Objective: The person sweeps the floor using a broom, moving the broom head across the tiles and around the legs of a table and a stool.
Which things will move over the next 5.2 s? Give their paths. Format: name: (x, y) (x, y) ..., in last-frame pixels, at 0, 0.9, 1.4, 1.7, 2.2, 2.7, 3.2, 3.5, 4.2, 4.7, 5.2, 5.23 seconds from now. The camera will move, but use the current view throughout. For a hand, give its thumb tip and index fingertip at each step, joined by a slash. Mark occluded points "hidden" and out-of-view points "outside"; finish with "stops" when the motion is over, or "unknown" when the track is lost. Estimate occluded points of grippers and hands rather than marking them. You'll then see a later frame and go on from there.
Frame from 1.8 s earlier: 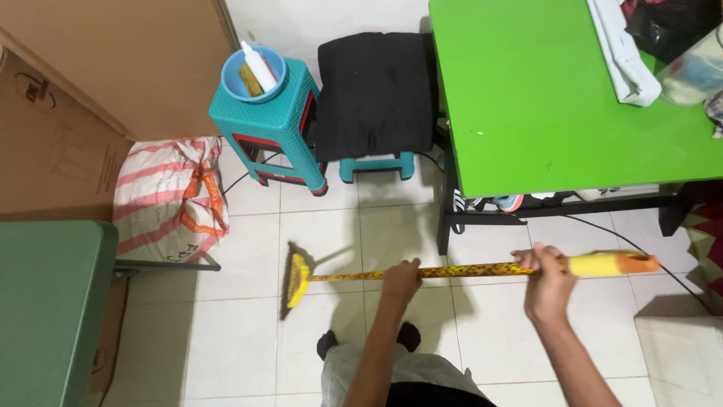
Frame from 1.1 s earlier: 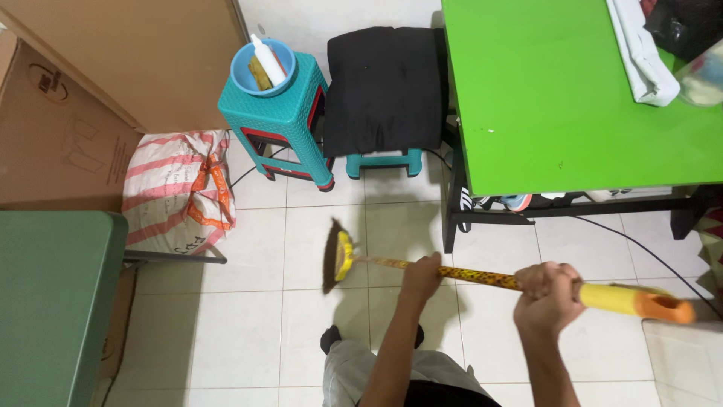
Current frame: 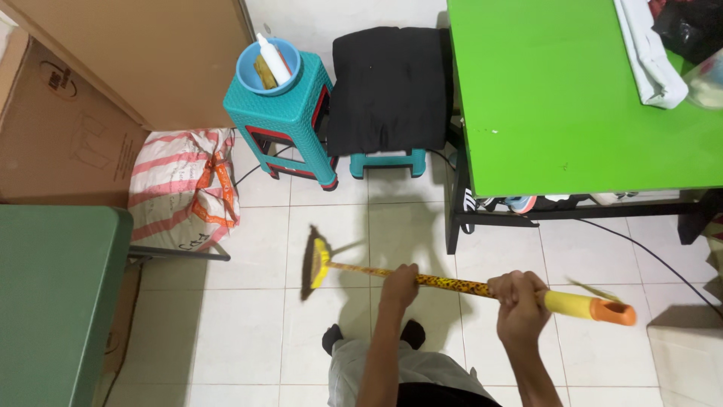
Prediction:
yellow broom with leopard-print handle: (441, 283) (460, 278) (459, 283) (503, 270) (452, 278) (470, 274) (503, 271) (454, 281) (495, 273) (436, 283) (431, 299) (434, 301)
left hand: (413, 279)/(412, 276) (430, 278)/(428, 275) (431, 282)/(429, 280) (474, 266)/(471, 263) (420, 277)/(423, 277) (437, 274)/(436, 272) (474, 267)/(472, 267) (424, 278)/(426, 276) (467, 270)/(464, 267) (408, 280)/(409, 272) (412, 291)/(410, 287) (415, 292)/(413, 287)
right hand: (514, 273)/(517, 299) (561, 267)/(563, 291) (539, 277)/(545, 306) (623, 271)/(623, 298) (544, 267)/(546, 291) (557, 270)/(563, 293) (642, 268)/(638, 301) (548, 275)/(550, 296) (617, 276)/(620, 311) (525, 277)/(528, 302) (507, 311)/(510, 341) (511, 316)/(514, 346)

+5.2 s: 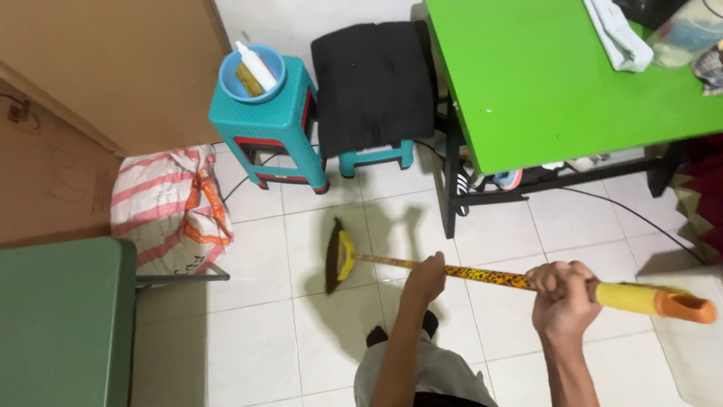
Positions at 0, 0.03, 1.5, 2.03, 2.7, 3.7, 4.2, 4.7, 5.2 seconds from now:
yellow broom with leopard-print handle: (470, 274) (475, 275) (471, 256) (543, 214) (495, 230) (520, 209) (453, 221) (381, 216) (338, 193)
left hand: (441, 273)/(439, 269) (445, 273)/(442, 269) (439, 264)/(440, 258) (502, 224)/(502, 222) (462, 242)/(460, 239) (482, 221)/(483, 214) (429, 234)/(423, 226) (370, 231)/(361, 224) (334, 210)/(326, 202)
right hand: (559, 267)/(568, 293) (565, 270)/(574, 297) (547, 235)/(555, 258) (662, 172)/(672, 201) (570, 188)/(578, 210) (627, 167)/(634, 188) (551, 174)/(558, 198) (483, 174)/(490, 202) (414, 147)/(415, 173)

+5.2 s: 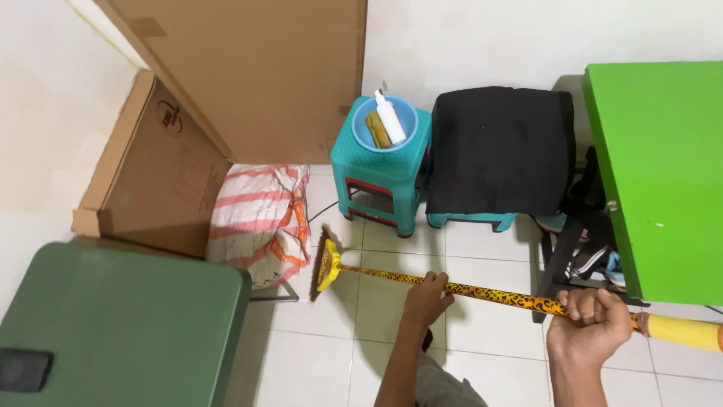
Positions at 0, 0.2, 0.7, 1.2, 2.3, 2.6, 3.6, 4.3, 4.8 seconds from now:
yellow broom with leopard-print handle: (474, 292) (463, 272) (437, 251) (413, 264) (415, 300) (414, 312) (410, 321) (395, 310) (419, 338)
left hand: (451, 295)/(443, 284) (440, 279)/(434, 269) (418, 258)/(414, 248) (395, 266)/(395, 257) (399, 291)/(402, 281) (402, 303)/(405, 295) (402, 313)/(402, 304) (383, 301)/(385, 292) (415, 327)/(413, 320)
right hand: (607, 293)/(602, 323) (588, 271)/(584, 300) (542, 249)/(538, 275) (488, 280)/(480, 292) (487, 359)/(473, 362) (476, 373)/(460, 381) (469, 382)/(446, 391) (452, 363)/(435, 375) (481, 406)/outside

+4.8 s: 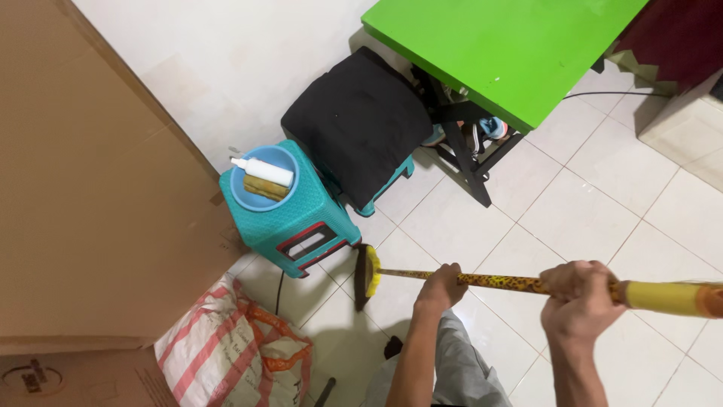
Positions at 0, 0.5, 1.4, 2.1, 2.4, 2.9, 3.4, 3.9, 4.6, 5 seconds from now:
yellow broom with leopard-print handle: (486, 282) (476, 279) (539, 207) (528, 199) (546, 192) (579, 175) (581, 184) (595, 183) (617, 179) (596, 184)
left hand: (465, 281)/(457, 279) (452, 290)/(447, 281) (508, 224)/(503, 222) (488, 225)/(488, 220) (505, 218)/(502, 211) (531, 195)/(533, 191) (531, 204)/(534, 200) (542, 200)/(545, 197) (560, 201)/(563, 195) (539, 203)/(545, 197)
right hand: (585, 268)/(576, 288) (585, 250)/(587, 276) (645, 166)/(647, 180) (611, 146)/(620, 158) (642, 138)/(645, 145) (722, 122)/(721, 133) (702, 140)/(705, 155) outside outside outside

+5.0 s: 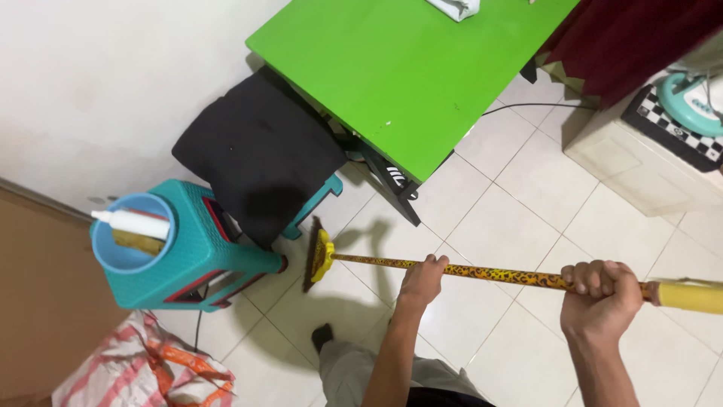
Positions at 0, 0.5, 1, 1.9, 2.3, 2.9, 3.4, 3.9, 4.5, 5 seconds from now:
yellow broom with leopard-print handle: (474, 272) (426, 290) (405, 314) (405, 313) (446, 346) (422, 310) (444, 338) (415, 308) (435, 317) (452, 313)
left hand: (432, 275)/(440, 266) (392, 281)/(403, 274) (380, 301)/(389, 291) (374, 289)/(390, 284) (417, 319)/(431, 319) (393, 290)/(405, 282) (420, 314)/(429, 309) (389, 284)/(400, 278) (405, 291)/(418, 288) (422, 287)/(432, 286)
right hand: (607, 266)/(614, 294) (537, 321)/(533, 348) (486, 364)/(472, 390) (477, 368)/(457, 393) outside (505, 378)/(486, 396) outside (487, 369)/(465, 386) (525, 406)/outside (536, 375)/(510, 395)

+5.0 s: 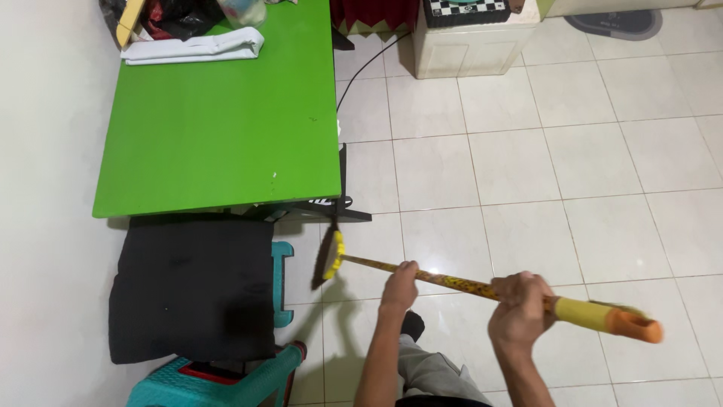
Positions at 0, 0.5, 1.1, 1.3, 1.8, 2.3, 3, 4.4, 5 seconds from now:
yellow broom with leopard-print handle: (443, 280) (447, 252) (415, 272) (429, 288) (432, 293) (443, 311) (417, 300) (423, 303) (460, 312)
left hand: (409, 280)/(415, 273) (408, 257)/(416, 249) (388, 270)/(393, 266) (403, 283)/(411, 277) (402, 287)/(406, 279) (417, 299)/(423, 293) (387, 287)/(392, 283) (394, 293)/(398, 286) (424, 304)/(428, 298)
right hand: (525, 273)/(522, 302) (553, 238)/(552, 264) (501, 276)/(491, 301) (523, 305)/(508, 330) (538, 324)/(522, 349) (538, 359)/(515, 382) (511, 336)/(495, 353) (516, 331)/(499, 355) (600, 346)/(587, 377)

